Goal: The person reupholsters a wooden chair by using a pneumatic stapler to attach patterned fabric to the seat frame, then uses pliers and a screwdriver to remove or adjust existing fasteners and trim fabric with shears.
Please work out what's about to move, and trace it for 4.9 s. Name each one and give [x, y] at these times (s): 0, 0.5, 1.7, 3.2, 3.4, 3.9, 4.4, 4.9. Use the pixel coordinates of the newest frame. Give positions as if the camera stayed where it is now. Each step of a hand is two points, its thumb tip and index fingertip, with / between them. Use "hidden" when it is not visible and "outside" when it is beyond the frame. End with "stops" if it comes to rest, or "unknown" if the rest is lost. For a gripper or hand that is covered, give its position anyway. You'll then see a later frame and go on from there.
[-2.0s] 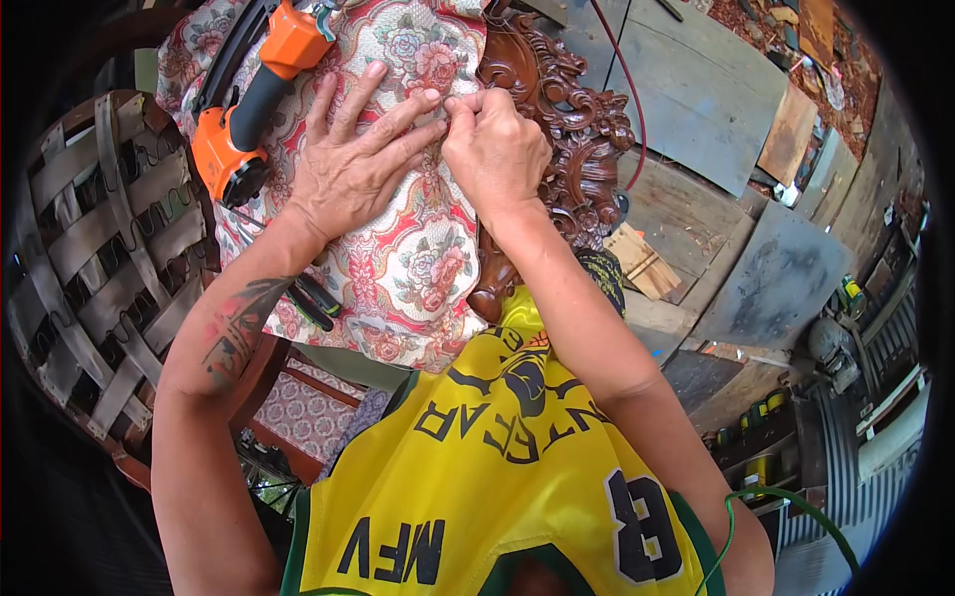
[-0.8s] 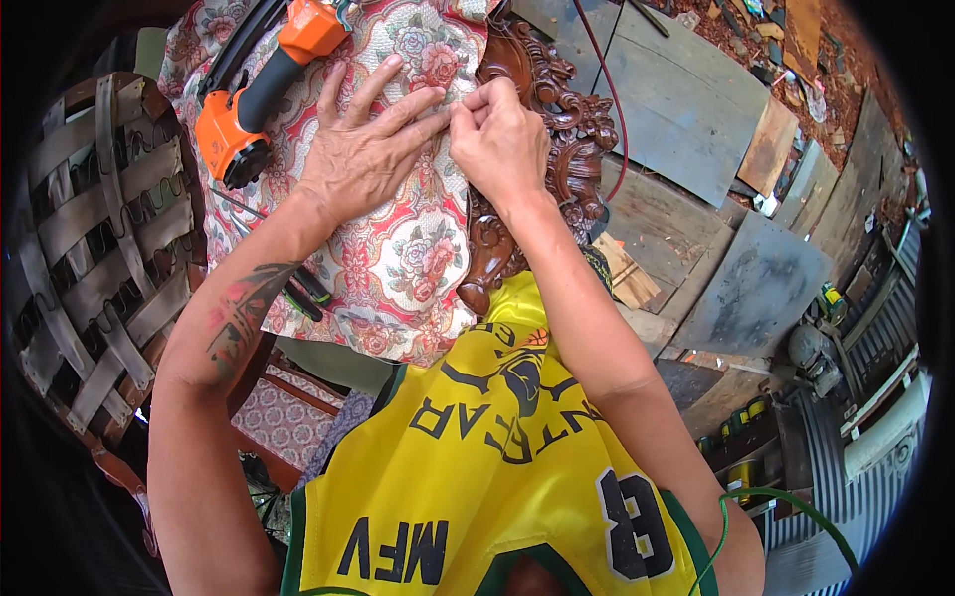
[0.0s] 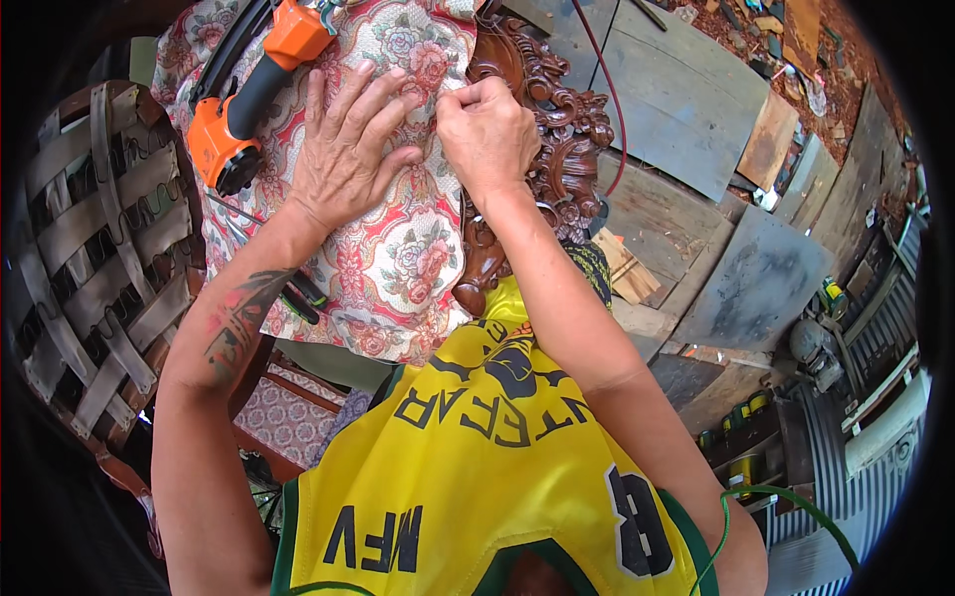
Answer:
orange pneumatic stapler: [254, 95] [254, 95] [264, 85] [547, 133] [549, 122] [620, 195] [624, 196] [534, 152]
left hand: [413, 145]/[417, 100] [409, 148]/[426, 122] [435, 163]/[450, 130] [426, 147]/[434, 121] [425, 147]/[435, 123] [407, 149]/[427, 126] [402, 155]/[425, 128] [418, 153]/[431, 127]
right hand: [454, 95]/[462, 102] [454, 95]/[465, 101] [284, 106]/[219, 95] [572, 188]/[544, 144] [573, 178]/[553, 141] [627, 243]/[607, 167] [628, 241]/[620, 169] [554, 212]/[524, 138]

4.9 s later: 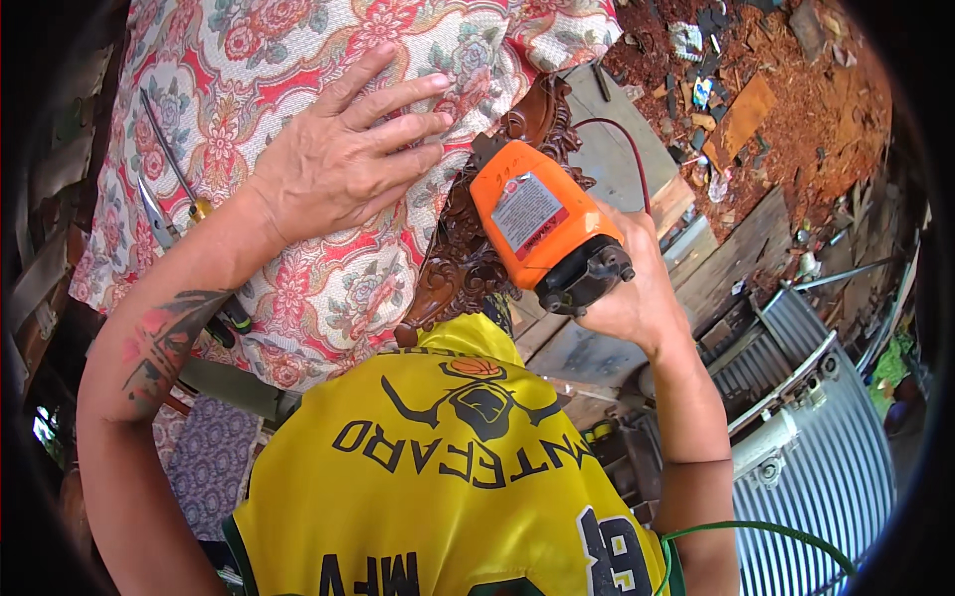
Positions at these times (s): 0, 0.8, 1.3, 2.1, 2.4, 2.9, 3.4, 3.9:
orange pneumatic stapler: [543, 221] [528, 183] [545, 178] [540, 175] [525, 170] [528, 172] [601, 311] [571, 338]
left hand: [403, 170]/[432, 149] [414, 177]/[443, 151] [421, 178]/[444, 152] [422, 175]/[448, 150] [419, 177]/[450, 149] [416, 173]/[448, 147] [393, 172]/[429, 151] [424, 138]/[459, 44]
right hand: [547, 280]/[538, 203] [526, 234]/[526, 212] [536, 235]/[535, 213] [530, 232]/[532, 197] [531, 220]/[524, 196] [539, 220]/[542, 193] [587, 341]/[604, 311] [557, 369]/[578, 329]

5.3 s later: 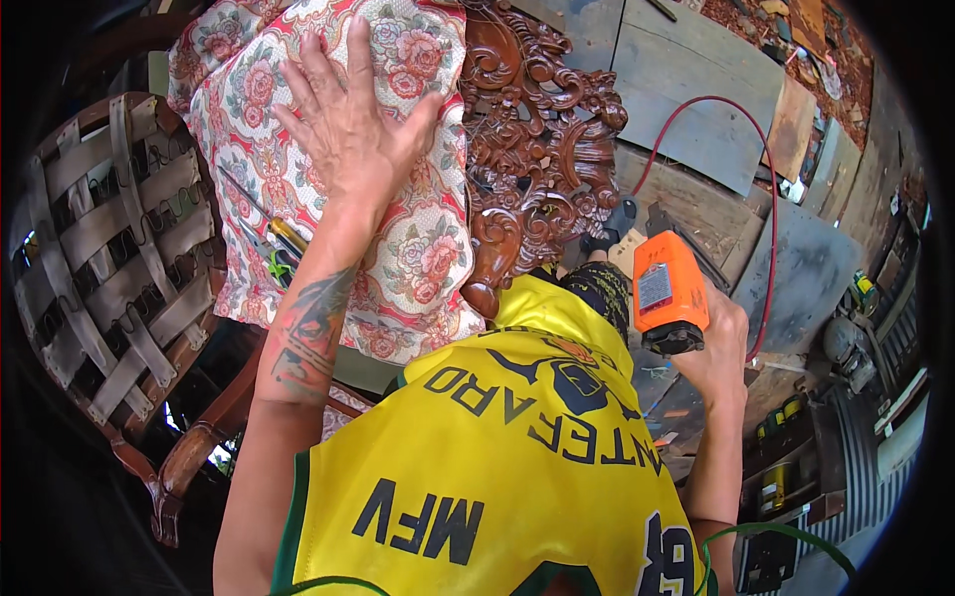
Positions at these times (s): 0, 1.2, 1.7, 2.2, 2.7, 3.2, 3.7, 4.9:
orange pneumatic stapler: [668, 289] [178, 105] [218, 87] [257, 30] [231, 128] [233, 148] stops
yellow-handled screwdriver: [269, 216] [269, 216] [274, 236] [250, 207] [277, 251] [242, 294] [639, 244] [678, 290]
left hand: [438, 104]/[364, 23] [286, 204]/[243, 222] [272, 221]/[244, 227] [283, 212]/[260, 219] [279, 241]/[273, 251] [241, 281]/[251, 278] [417, 196]/[350, 152] [386, 183]/[336, 135]
right hand: [667, 320]/[681, 272] [275, 50]/[276, 34] [250, 49]/[235, 39] [259, 61]/[257, 46] [259, 146]/[248, 139] [282, 310]/[282, 270] [632, 289]/[629, 286] [664, 322]/[659, 322]

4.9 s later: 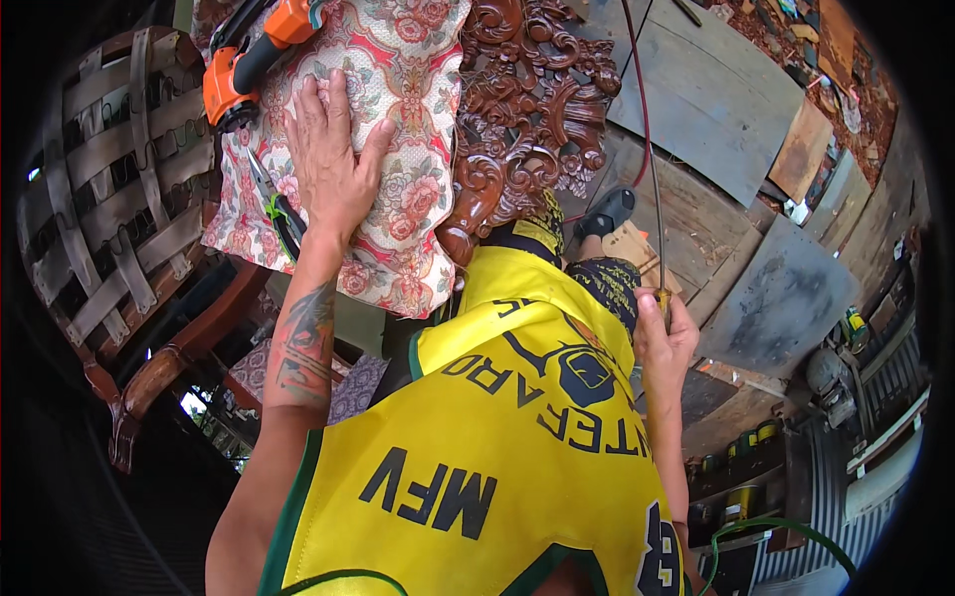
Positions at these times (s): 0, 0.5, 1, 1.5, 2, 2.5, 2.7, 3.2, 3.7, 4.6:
yellow-handled screwdriver: [661, 268] [696, 310] [749, 219] [767, 153] [603, 135] [618, 129] [616, 147] [565, 152] [534, 140] [521, 146]
red and cream floral fabric: [373, 127] [373, 127] [373, 127] [373, 127] [373, 127] [332, 156] [320, 139] [355, 135] stops
left hand: [381, 121]/[341, 72] [362, 106]/[337, 64] [358, 124]/[333, 82] [406, 112]/[337, 73] [435, 89]/[328, 63] [433, 115]/[423, 113] [416, 116]/[411, 119] [407, 96]/[360, 64] [427, 83]/[340, 53] [368, 73]/[345, 33]
right hand: [643, 297]/[638, 298] [677, 348]/[669, 346] [738, 236]/[748, 239] [761, 196]/[756, 197] [618, 178]/[610, 175] [626, 179]/[618, 172] [629, 194]/[617, 186] [586, 191]/[573, 189] [543, 166]/[539, 154] [524, 176]/[525, 146]

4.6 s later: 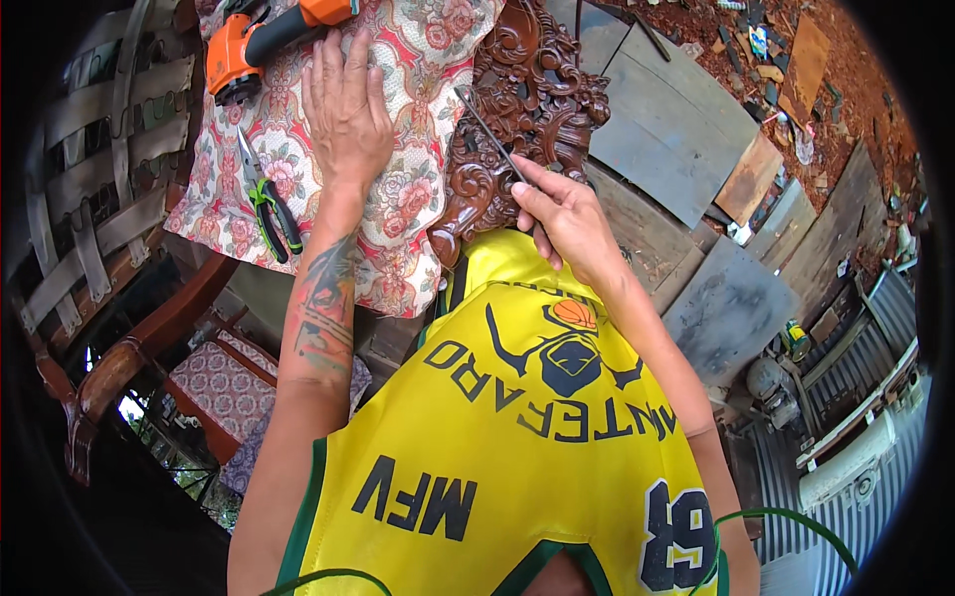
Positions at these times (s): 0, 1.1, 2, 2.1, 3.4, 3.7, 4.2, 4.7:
yellow-handled screwdriver: [510, 164] [489, 169] [483, 169] [483, 169] [469, 165] stops
left hand: [379, 74]/[368, 29] [467, 133]/[471, 126] [461, 125]/[476, 118] [461, 124]/[476, 117] [455, 127]/[475, 140] [447, 127]/[468, 137] [453, 114]/[475, 125] [447, 114]/[466, 124]
right hand: [516, 192]/[513, 165] [499, 201]/[492, 163] [488, 199]/[483, 161] [487, 197]/[484, 161] [461, 209]/[467, 177] [461, 191]/[461, 170] [454, 206]/[466, 178] [465, 193]/[457, 179]

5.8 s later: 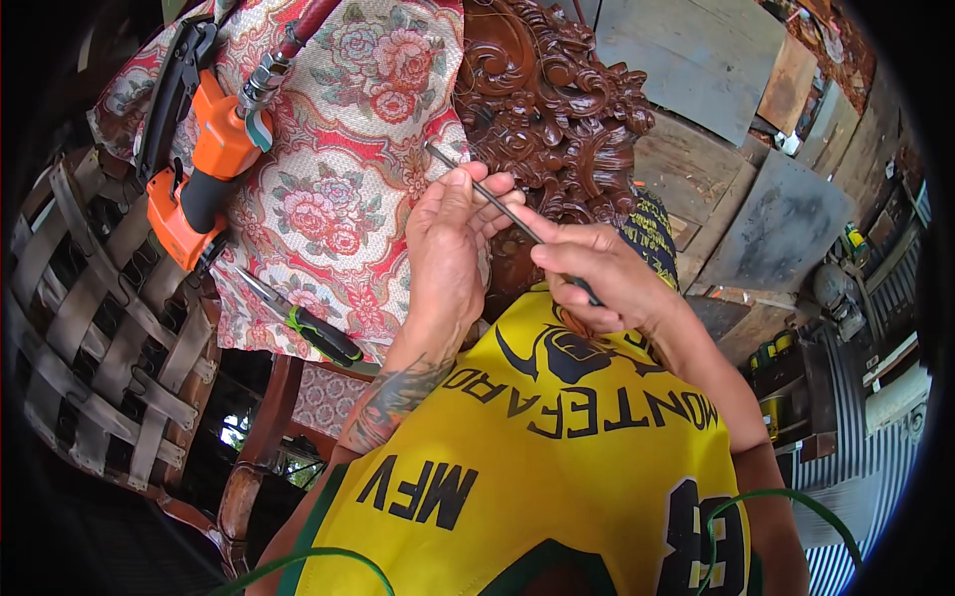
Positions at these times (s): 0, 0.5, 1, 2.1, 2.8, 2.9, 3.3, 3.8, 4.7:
yellow-handled screwdriver: [522, 226] [548, 218] [423, 273] [281, 237] [302, 232] stops
green and black needle-nose pliers: [298, 319] [298, 319] [298, 319] [338, 235] [514, 206] [512, 204] [524, 186] [516, 180] [517, 203]
left hand: [451, 170]/[480, 168] [418, 153]/[475, 152] [302, 262]/[318, 229] [225, 248]/[206, 254] [435, 199]/[449, 192] [443, 185]/[457, 178] [434, 162]/[451, 155] [438, 164]/[444, 149] [425, 172]/[439, 153]
right hand: [540, 254]/[511, 215] [564, 220]/[518, 202] [480, 229]/[493, 200] [379, 278]/[399, 246] [513, 241]/[539, 260] [510, 237]/[538, 257] [513, 219]/[551, 235] [485, 204]/[536, 228] [520, 261]/[535, 259]

